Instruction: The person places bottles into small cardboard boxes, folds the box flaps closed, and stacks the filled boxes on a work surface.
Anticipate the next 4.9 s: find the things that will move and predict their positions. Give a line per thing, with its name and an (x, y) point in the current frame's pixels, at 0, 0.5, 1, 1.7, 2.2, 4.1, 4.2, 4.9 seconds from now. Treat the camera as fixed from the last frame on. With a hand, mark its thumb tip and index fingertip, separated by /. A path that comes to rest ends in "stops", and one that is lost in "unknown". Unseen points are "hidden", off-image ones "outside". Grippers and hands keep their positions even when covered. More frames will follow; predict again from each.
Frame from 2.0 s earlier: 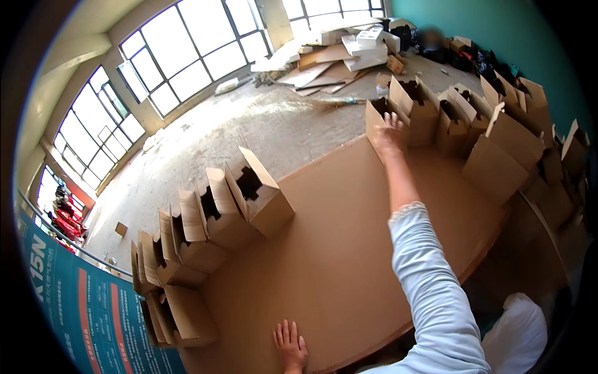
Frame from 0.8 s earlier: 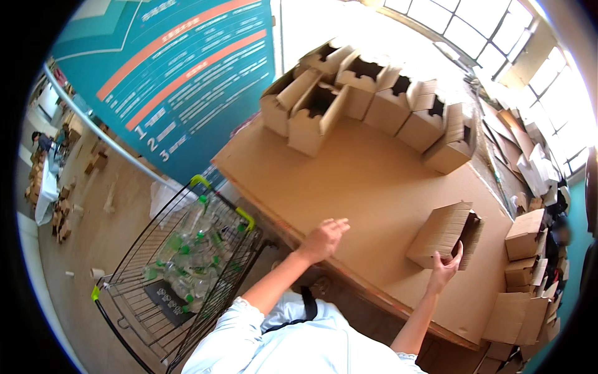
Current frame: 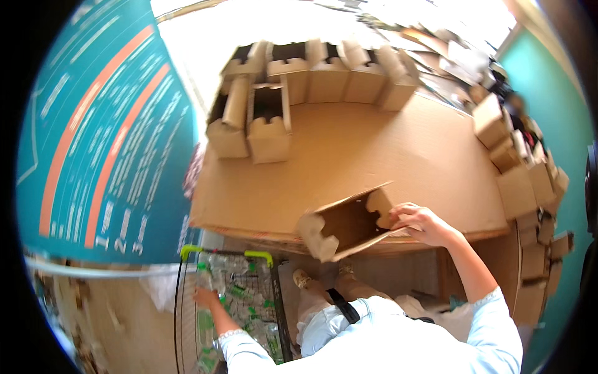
narrow cardboard box: (348, 224) (335, 240) (346, 208) (336, 211) (325, 215) (338, 146) (334, 143) (309, 115)
clear bottle with green cap: (211, 279) (206, 282) (195, 284) (362, 209) (345, 214) hidden hidden hidden
left hand: (217, 291)/(195, 288) (212, 291)/(194, 288) (199, 285)/(186, 280) (353, 229)/(351, 199) (325, 223)/(326, 212) (331, 194)/(325, 164) (330, 201)/(324, 171) (316, 231)/(312, 212)
right hand: (403, 234)/(396, 229) (381, 251)/(372, 238) (391, 228)/(393, 219) (386, 234)/(388, 228) (397, 219)/(401, 211) (336, 181)/(351, 152) (333, 175)/(348, 146) (306, 133)/(314, 116)

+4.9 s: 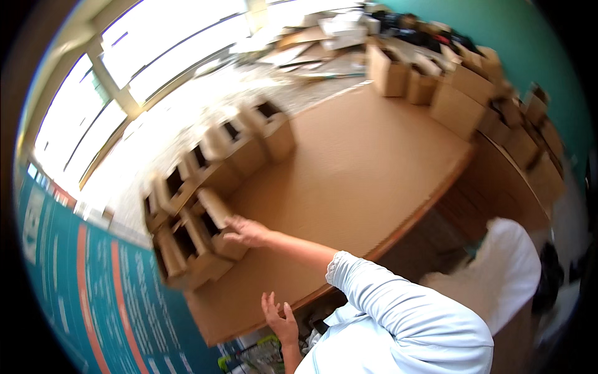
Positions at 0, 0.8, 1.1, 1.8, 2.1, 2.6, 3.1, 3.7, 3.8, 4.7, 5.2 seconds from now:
small cardboard box: hidden (468, 81) (466, 59) (275, 277) (274, 284) (276, 283) (273, 283) (292, 274) (294, 271) (295, 264) (290, 268)
clear bottle with green cap: hidden hidden hidden hidden hidden (272, 367) outside (288, 271) (294, 266) (301, 268) hidden
left hand: (285, 305)/(273, 294) (338, 256)/(331, 241) (340, 253)/(336, 239) (279, 365)/(271, 362) outside outside outside (292, 290)/(264, 275) (298, 281)/(272, 266) (280, 285)/(277, 282) (277, 281)/(241, 263)
right hand: (226, 241)/(226, 219) (481, 86)/(479, 81) (476, 57)/(474, 53) (318, 243)/(311, 245) (328, 258)/(313, 261) (330, 259)/(314, 261) (328, 262)/(312, 264) (327, 266)/(320, 264) (329, 266)/(322, 263) (335, 262)/(330, 260) (329, 262)/(317, 246)

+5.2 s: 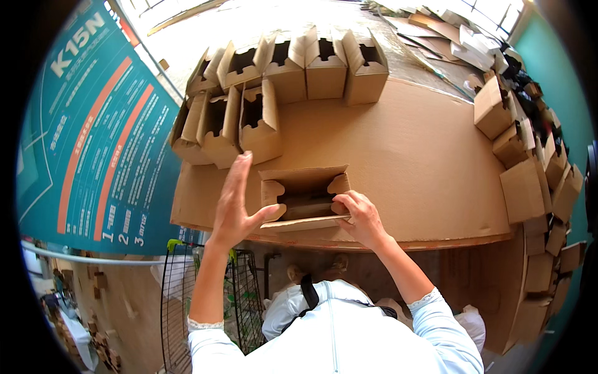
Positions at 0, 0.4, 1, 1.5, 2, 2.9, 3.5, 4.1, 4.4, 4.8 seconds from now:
small cardboard box: (305, 199) (302, 200) (297, 203) (202, 191) (182, 178) stops
wide cardboard box: (526, 191) (526, 191) (526, 191) (526, 191) (526, 191) (527, 191) (460, 164) (276, 210) (279, 206) (293, 207)
left hand: (278, 203)/(258, 163) (281, 221)/(279, 198) (268, 202)/(250, 186) (212, 241)/(208, 232) (227, 261)/(231, 253) (356, 224)/(358, 207) (355, 228)/(360, 214) (225, 301)/(219, 298) (252, 293)/(244, 289) (269, 279)/(251, 272)
right hand: (334, 222)/(336, 200) (330, 204)/(333, 167) (341, 220)/(326, 176) (236, 204)/(224, 169) (210, 195)/(200, 160) (526, 202)/(536, 194) (451, 189)/(454, 191) (333, 230)/(333, 225) (337, 231)/(340, 225) (337, 241)/(340, 234)

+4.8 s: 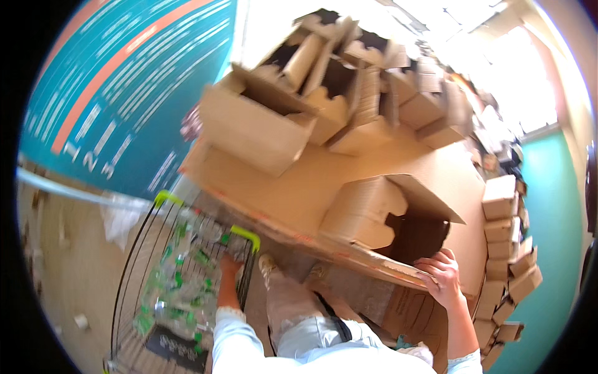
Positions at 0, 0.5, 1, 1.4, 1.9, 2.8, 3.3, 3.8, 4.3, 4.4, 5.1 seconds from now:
wide cardboard box: (392, 229) (431, 224) (496, 256) (489, 260) (488, 260) (400, 233) (449, 247) (507, 262) (500, 253) (499, 252) (504, 255)
clear bottle with green cap: (235, 249) (194, 257) (447, 231) (377, 236) (400, 237) (400, 237) (400, 237) (400, 237) (400, 237) (400, 237) hidden
clear bottle with green cap: hidden hidden hidden hidden hidden (180, 319) (193, 318) (475, 213) (375, 248) (374, 244) (412, 237)
left hand: (244, 264)/(225, 249) (208, 265)/(185, 255) (444, 266)/(447, 202) (363, 244)/(372, 227) (424, 236)/(424, 224) (186, 297)/(183, 312) (175, 314)/(177, 301) (461, 260)/(458, 193) (361, 255)/(372, 229) (360, 254)/(372, 236) (377, 263)/(369, 238)
right hand: (417, 273)/(419, 266) (416, 269)/(419, 268) (418, 271)/(421, 269) (414, 280)/(419, 279) (425, 269)/(431, 268) (439, 265)/(444, 259) (425, 270)/(432, 268) (426, 269)/(430, 267) (423, 273)/(427, 272) (423, 273)/(428, 272) (425, 263)/(438, 247)

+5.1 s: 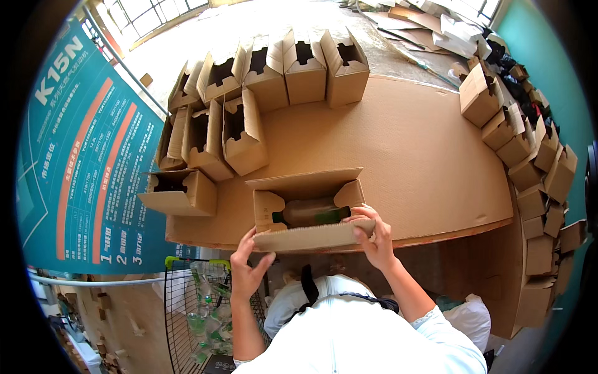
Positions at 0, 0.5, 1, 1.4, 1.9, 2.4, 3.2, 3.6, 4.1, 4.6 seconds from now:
wide cardboard box: (309, 211) (309, 216) (304, 212) (309, 202) (326, 167) (363, 153) (382, 76) (378, 70) stops
left hand: (272, 252)/(262, 234) (277, 228)/(255, 187) (280, 248)/(262, 220) (287, 231)/(276, 213) (294, 188)/(288, 166) (345, 200)/(336, 177) (340, 192)/(338, 182) (307, 224)/(304, 218) (329, 254)/(327, 239) (342, 245)/(344, 228)
right hand: (350, 232)/(357, 209) (338, 205)/(337, 169) (354, 240)/(329, 189) (344, 233)/(339, 181) (343, 198)/(354, 147) (348, 200)/(386, 165) (369, 90)/(393, 76) (372, 83)/(395, 70) (347, 245)/(360, 221) (367, 249)/(380, 226)

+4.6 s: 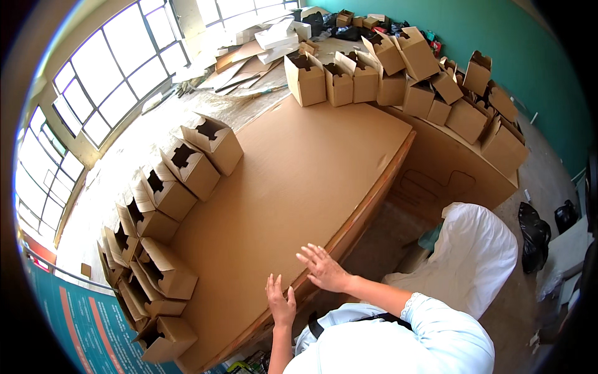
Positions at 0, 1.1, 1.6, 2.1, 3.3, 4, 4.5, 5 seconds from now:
large cardboard box: (417, 54) (420, 53) (409, 18) (233, 238) (209, 307) (232, 298) (232, 290) (229, 292)
clear bottle with green cap: hidden hidden hidden hidden outside outside (248, 295) (254, 282)
left hand: (290, 288)/(279, 276) (315, 236)/(304, 222) (315, 237)/(304, 224) (267, 318)/(258, 312) outside outside (247, 317)/(234, 294) (239, 286)/(239, 284)
right hand: (310, 275)/(299, 253) (406, 53)/(405, 53) (424, 45)/(422, 39) (287, 214)/(275, 213) (269, 304)/(257, 299) (286, 281)/(288, 277) (288, 290)/(286, 286) (285, 289)/(282, 284)

